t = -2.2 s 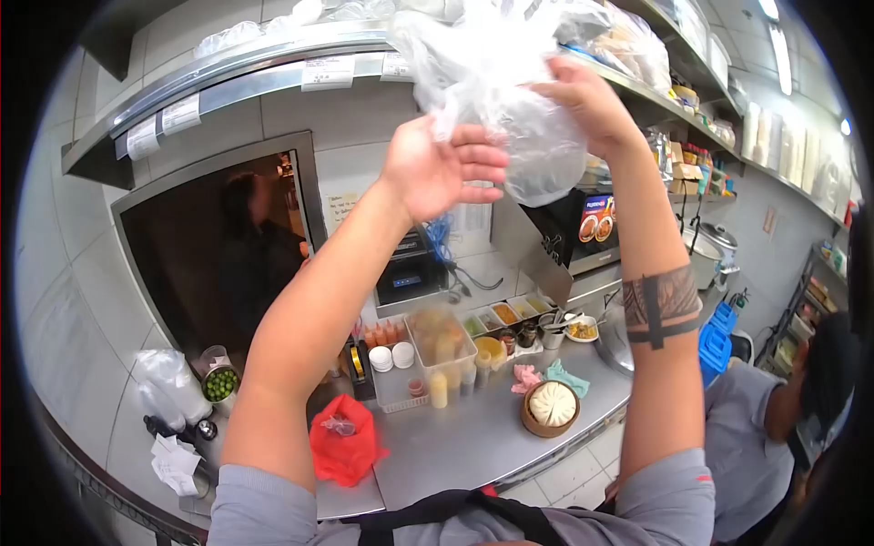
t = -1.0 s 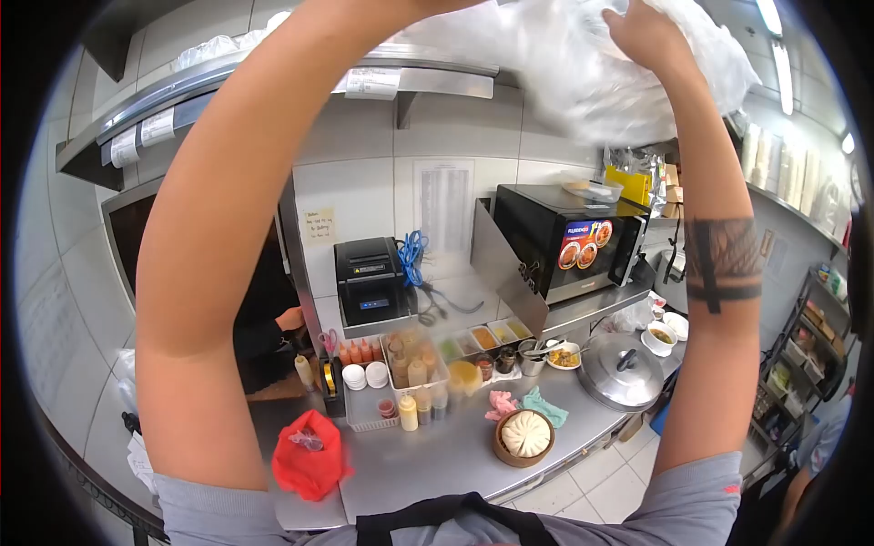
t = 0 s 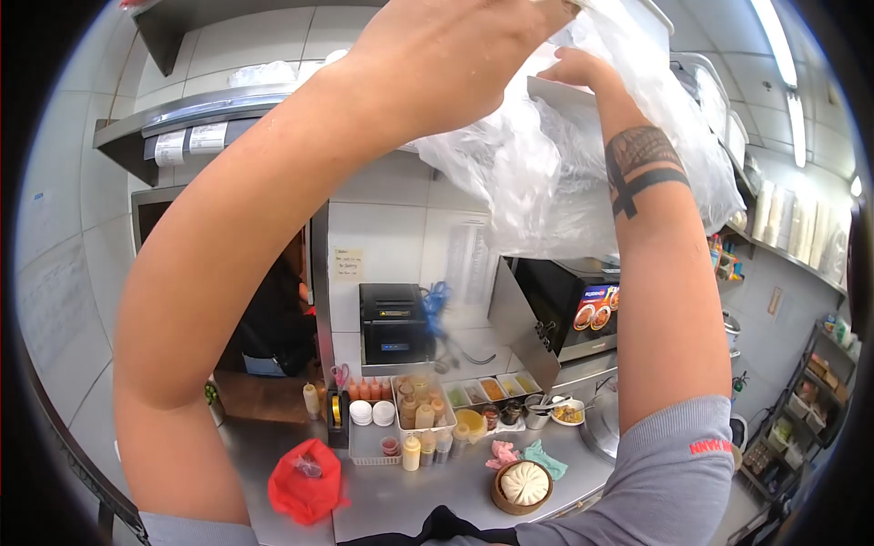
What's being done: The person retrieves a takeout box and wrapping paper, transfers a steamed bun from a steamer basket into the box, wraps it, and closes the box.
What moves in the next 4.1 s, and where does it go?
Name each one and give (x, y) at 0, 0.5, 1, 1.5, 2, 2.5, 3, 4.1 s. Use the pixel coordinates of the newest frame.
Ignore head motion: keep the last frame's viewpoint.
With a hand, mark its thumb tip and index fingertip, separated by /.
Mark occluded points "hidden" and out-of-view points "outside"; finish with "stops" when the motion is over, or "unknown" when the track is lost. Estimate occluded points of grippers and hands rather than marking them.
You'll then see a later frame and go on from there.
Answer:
large clear plastic bag: (567, 157) (570, 169) (622, 145) (642, 135) (628, 122) (577, 137) (583, 157) (640, 136)
left hand: (511, 35)/(561, 1) (498, 71)/(559, 29) (506, 35)/outside (537, 2)/outside (535, 11)/outside (499, 40)/(522, 28) (510, 58)/(548, 47) (597, 16)/(622, 10)
right hand: (543, 78)/(560, 47) (559, 55)/(568, 24) (603, 48)/(595, 13) (655, 30)/(646, 18) (620, 25)/(615, 21) (580, 47)/(578, 46) (579, 42)/(579, 41) (717, 75)/(713, 55)

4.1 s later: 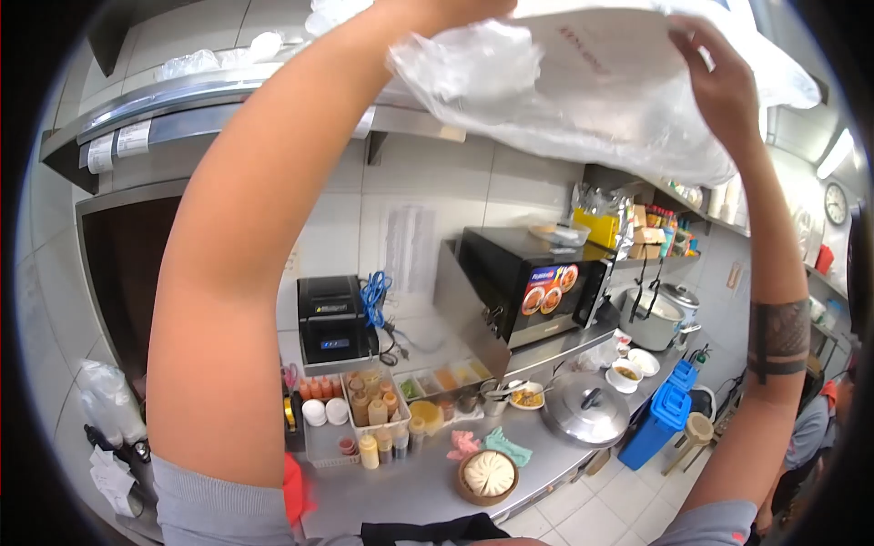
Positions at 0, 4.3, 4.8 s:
large clear plastic bag: (587, 102) (544, 39) (513, 13)
white paper takeout box: (601, 68) (603, 19) (646, 12)
right hand: (680, 39)/(675, 18) outside unknown

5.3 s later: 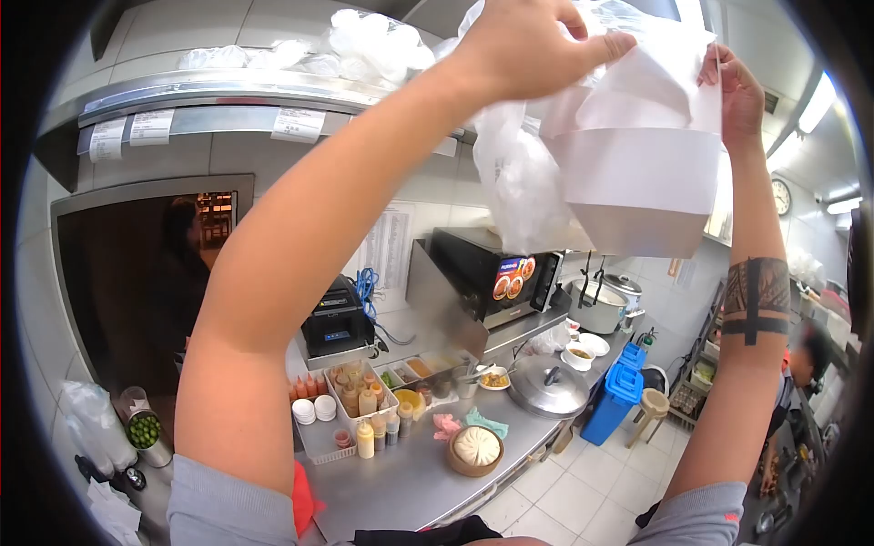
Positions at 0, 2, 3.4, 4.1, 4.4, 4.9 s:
large clear plastic bag: (533, 157) hidden (527, 196) (496, 181) (520, 169) (485, 147)
white paper takeout box: (642, 164) hidden (401, 474) stops

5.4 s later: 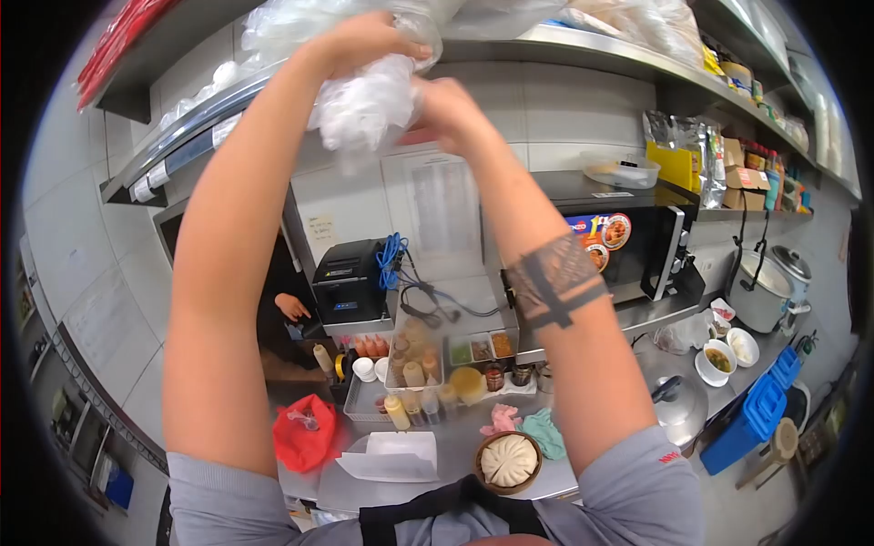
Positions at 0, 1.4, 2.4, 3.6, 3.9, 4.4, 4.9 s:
large clear plastic bag: (389, 55) hidden hidden outside outside hidden hidden
white paper takeout box: (392, 457) (392, 457) (369, 469) (372, 470) (374, 465) (373, 451) (353, 462)
left hand: (423, 48)/(404, 42) (341, 296)/(361, 256) (310, 455)/(321, 449) (378, 483)/(384, 471) (391, 481)/(399, 466) (377, 468)/(382, 465) (365, 462)/(366, 459)
right hand: (396, 82)/(391, 101) (492, 232)/(471, 192) (392, 478)/(399, 465) (408, 459)/(404, 458) (417, 454)/(409, 453) (431, 438)/(423, 442) (434, 444)/(435, 434)

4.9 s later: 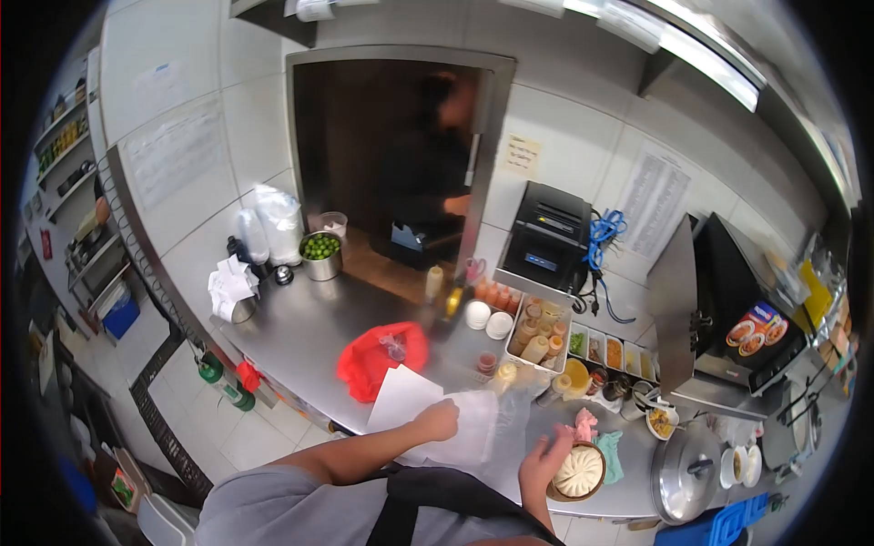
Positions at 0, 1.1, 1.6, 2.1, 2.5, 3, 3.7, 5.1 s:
white paper takeout box: (434, 416) (446, 411) (448, 411) (453, 413) (456, 413) (455, 411) (460, 414) (463, 409)
clear plastic wrapping sheet: (492, 420) (474, 442) (462, 453) (451, 452) (453, 450) (451, 450) (448, 453) (435, 447)
left hand: (452, 424)/(451, 419) (435, 412)/(448, 404) (433, 396)/(449, 390) (442, 446)/(451, 432) (441, 444)/(456, 427) (432, 443)/(440, 429) (441, 446)/(451, 425) (540, 484)/(541, 482)
right hand: (548, 441)/(554, 431) (474, 458)/(474, 448) (460, 456)/(458, 434) (457, 445)/(465, 424) (473, 426)/(481, 417) (453, 445)/(451, 426) (463, 446)/(462, 426) (483, 539)/(488, 545)

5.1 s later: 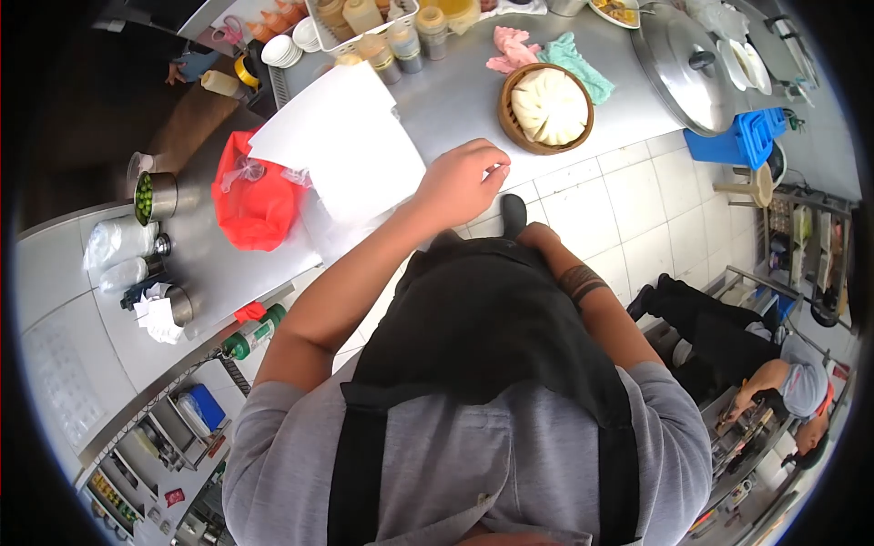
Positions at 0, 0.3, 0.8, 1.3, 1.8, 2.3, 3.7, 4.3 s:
bamboo steamer basket: (546, 109) (546, 109) (546, 109) (546, 109) (546, 109) (534, 152) (509, 110) (469, 127)
large white steamed bun: (549, 106) (549, 106) (549, 106) (549, 106) (549, 106) (536, 152) (600, 107) (344, 181)
left hand: (503, 172)/(504, 167) (548, 140)/(545, 136) (540, 124)/(535, 115) (518, 149)/(508, 141) (533, 174)/(534, 179) (509, 190)/(525, 179) (469, 134)/(483, 129) (390, 274)/(390, 267)
right hand: (516, 242)/(527, 241) (545, 237)/(547, 235) (569, 224)/(562, 223) (583, 214)/(584, 215) (603, 114)/(598, 109) (579, 158)/(567, 142) (621, 63)/(566, 61) (348, 198)/(325, 179)

